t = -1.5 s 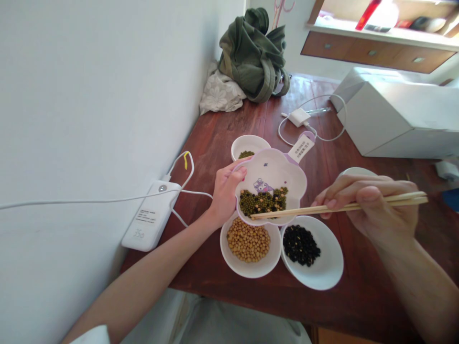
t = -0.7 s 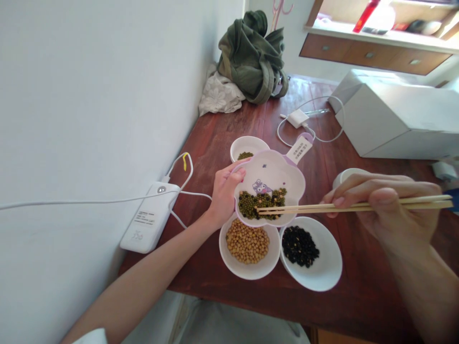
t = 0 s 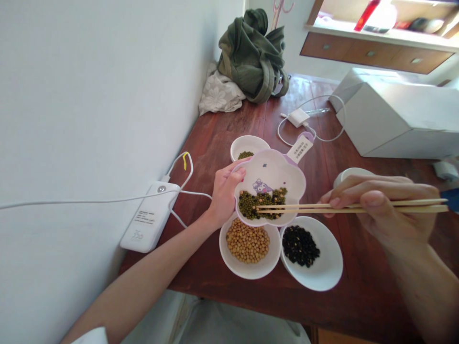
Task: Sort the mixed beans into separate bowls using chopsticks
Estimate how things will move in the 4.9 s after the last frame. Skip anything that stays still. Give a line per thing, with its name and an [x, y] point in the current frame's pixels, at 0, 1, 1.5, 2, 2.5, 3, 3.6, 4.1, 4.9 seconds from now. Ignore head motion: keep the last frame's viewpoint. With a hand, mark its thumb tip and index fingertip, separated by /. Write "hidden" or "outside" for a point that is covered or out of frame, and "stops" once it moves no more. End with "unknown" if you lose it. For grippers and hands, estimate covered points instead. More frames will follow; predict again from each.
pair of wooden chopsticks: [351, 207] [360, 221] [342, 223] [341, 217] [337, 203] [340, 204] [340, 207] stops
right hand: [359, 195]/[335, 207] [385, 212]/[349, 220] [270, 224]/[279, 234] [278, 206]/[273, 210] [276, 196]/[272, 206] [278, 196]/[275, 207] [277, 201]/[274, 209] [276, 199]/[270, 210] [274, 205]/[274, 215]

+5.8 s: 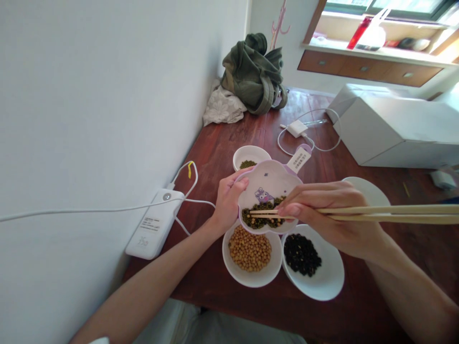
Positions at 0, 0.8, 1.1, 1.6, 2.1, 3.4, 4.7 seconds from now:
pair of wooden chopsticks: [354, 214] [335, 221] [338, 222] [342, 221] [342, 229] [351, 221] [374, 218]
right hand: [285, 208]/[282, 222] [280, 215]/[281, 228] [282, 217]/[283, 231] [284, 218]/[283, 229] [281, 221]/[281, 235] [287, 216]/[293, 231] [306, 209]/[302, 233]

